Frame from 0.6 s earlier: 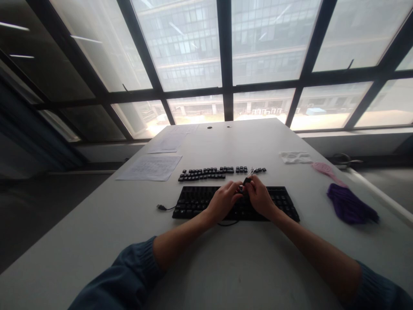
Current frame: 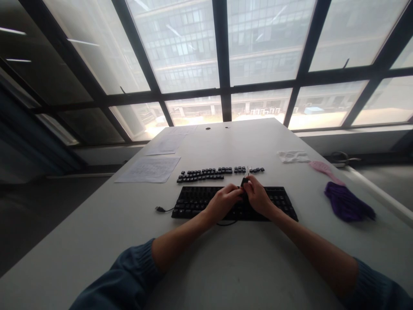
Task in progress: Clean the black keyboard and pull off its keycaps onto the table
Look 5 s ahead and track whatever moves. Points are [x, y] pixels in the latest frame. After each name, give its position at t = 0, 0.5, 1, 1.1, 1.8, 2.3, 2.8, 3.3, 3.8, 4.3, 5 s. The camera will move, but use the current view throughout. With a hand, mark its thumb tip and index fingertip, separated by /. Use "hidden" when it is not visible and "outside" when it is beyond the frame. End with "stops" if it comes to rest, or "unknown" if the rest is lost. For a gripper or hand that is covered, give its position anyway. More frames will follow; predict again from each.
black wire keycap puller: [245, 180] [245, 180] [247, 179] [247, 179] [246, 179] [245, 180] [249, 177] [251, 179] [258, 176] stops
black keycap: [241, 189] [242, 189] [230, 179] [227, 175] [228, 169] [227, 174] stops
left hand: [241, 197]/[245, 193] [239, 198]/[245, 194] [233, 183]/[232, 176] [228, 177]/[228, 173] [230, 172]/[230, 168] [228, 177]/[228, 173] [228, 176]/[227, 171] [242, 196]/[245, 194] [248, 199]/[250, 198] [248, 198]/[249, 198] [250, 201]/[249, 198]
right hand: [244, 184]/[244, 184] [244, 184]/[243, 184] [245, 181]/[245, 181] [245, 181]/[245, 181] [244, 182]/[243, 182] [244, 182]/[243, 183] [248, 178]/[248, 180] [252, 181]/[252, 184] [257, 178]/[257, 182] stops

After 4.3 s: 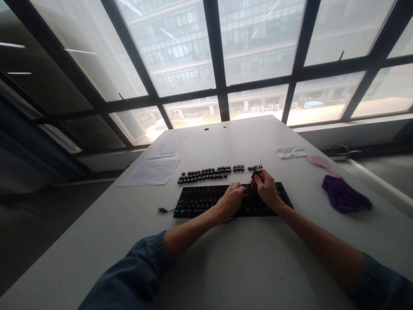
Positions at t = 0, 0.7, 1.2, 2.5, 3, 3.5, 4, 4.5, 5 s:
black wire keycap puller: [256, 174] [256, 173] [256, 173] [257, 172] [258, 171] [254, 180] [251, 182] [256, 180] [256, 177]
black keycap: hidden hidden [247, 189] [230, 173] stops
left hand: [247, 195]/[248, 194] [249, 197]/[248, 195] [248, 195]/[247, 195] [233, 175]/[232, 174] [241, 176]/[244, 178] [254, 197]/[252, 194] [253, 196]/[252, 194] [254, 194]/[254, 193] [252, 191]/[254, 182]
right hand: [254, 174]/[255, 178] [254, 173]/[255, 177] [255, 173]/[255, 178] [255, 172]/[255, 176] [257, 173]/[257, 175] [255, 181]/[254, 185] [253, 184]/[253, 188] [257, 183]/[255, 187] [256, 179]/[256, 180]

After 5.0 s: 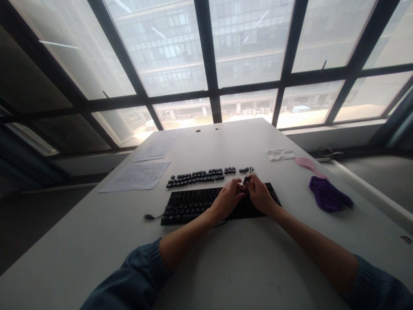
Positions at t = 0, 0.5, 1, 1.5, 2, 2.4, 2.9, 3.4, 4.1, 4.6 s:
black wire keycap puller: [247, 180] [251, 176] [251, 175] [251, 177] [253, 175] [256, 173] [248, 182] [247, 187] [252, 179] [256, 176]
black keycap: [244, 187] [244, 185] [247, 187] [248, 186] [229, 174] stops
left hand: [243, 194]/[244, 185] [242, 186]/[242, 186] [243, 193]/[247, 189] [246, 190]/[247, 186] [230, 176]/[229, 174] [230, 176]/[229, 173] [248, 200]/[248, 195] [249, 198]/[248, 199] [248, 195]/[249, 187] [248, 189]/[249, 185]
right hand: [247, 182]/[246, 184] [251, 178]/[250, 180] [250, 179]/[249, 179] [251, 179]/[249, 178] [253, 176]/[252, 179] [254, 174]/[254, 178] [250, 184]/[248, 187] [250, 190]/[249, 194] [252, 183]/[251, 183] [254, 179]/[254, 180]

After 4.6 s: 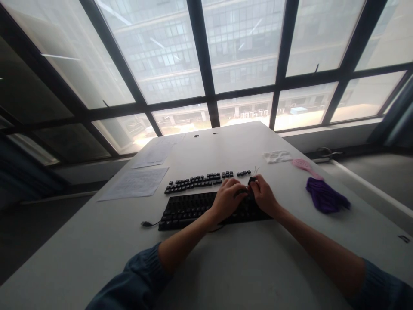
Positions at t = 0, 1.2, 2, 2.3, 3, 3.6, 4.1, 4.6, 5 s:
black wire keycap puller: [252, 179] [251, 183] [249, 189] [253, 187] [252, 180] [256, 178] [255, 178] [255, 178] [265, 174]
black keycap: [247, 189] [230, 179] stops
black keycap: hidden hidden hidden hidden [251, 189] [235, 176] stops
left hand: [245, 192]/[245, 188] [247, 201]/[248, 195] [250, 200]/[249, 199] [250, 198]/[250, 195] [250, 198]/[254, 194] [237, 178]/[236, 175] [231, 172]/[231, 171] [234, 179]/[233, 177] [243, 183]/[245, 184]
right hand: [251, 182]/[250, 183] [252, 184]/[251, 188] [251, 192]/[249, 195] [254, 189]/[251, 191] [252, 184]/[251, 184] [254, 180]/[254, 182] [254, 180]/[255, 182] [254, 181]/[254, 182] [263, 176]/[263, 179]

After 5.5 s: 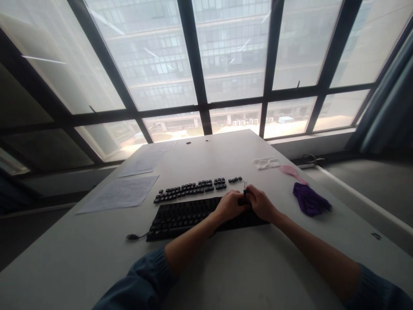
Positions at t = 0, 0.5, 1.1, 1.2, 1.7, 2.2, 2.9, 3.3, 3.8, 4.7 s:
black wire keycap puller: [247, 192] [249, 195] [250, 186] [251, 186] [265, 180] [270, 178] [270, 178] [269, 179] [255, 184] [250, 194]
black keycap: hidden hidden [248, 195] [249, 195] [234, 180] [232, 169] [234, 180] [232, 182] stops
left hand: [249, 205]/[246, 204] [249, 205]/[249, 203] [247, 203]/[251, 201] [248, 204]/[251, 200] [236, 182]/[236, 179] [232, 170]/[231, 168] [233, 181]/[234, 179] [231, 184]/[233, 183] [242, 188]/[243, 187] [256, 206]/[250, 203]
right hand: [248, 193]/[247, 197] [251, 195]/[249, 198] [250, 189]/[249, 190] [251, 189]/[250, 190] [264, 180]/[263, 183] [269, 178]/[269, 181] [269, 177]/[268, 182] [267, 178]/[267, 182] [254, 186]/[253, 188] [253, 195]/[251, 197]

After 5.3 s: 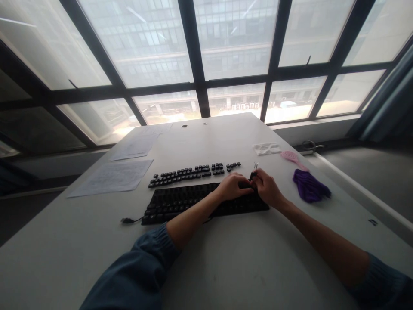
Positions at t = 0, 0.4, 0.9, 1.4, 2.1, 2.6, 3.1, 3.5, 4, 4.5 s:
black wire keycap puller: [253, 175] [249, 182] [256, 179] [258, 173] [260, 172] [262, 172] [262, 172] [254, 180] [257, 181] [263, 177]
black keycap: hidden hidden [252, 186] [254, 181] [232, 161] [232, 166] stops
left hand: [253, 192]/[251, 186] [252, 194]/[249, 190] [252, 191]/[251, 191] [253, 187]/[255, 184] [234, 161]/[233, 161] [235, 169]/[234, 167] [238, 165]/[238, 165] [258, 191]/[253, 188] [257, 192]/[255, 190] [258, 189]/[257, 185]
right hand: [254, 178]/[252, 179] [253, 184]/[251, 187] [256, 182]/[255, 183] [258, 176]/[258, 176] [260, 174]/[259, 175] [261, 173]/[260, 175] [261, 174]/[260, 174] [258, 182]/[257, 186] [260, 184]/[257, 186] [263, 180]/[262, 180]

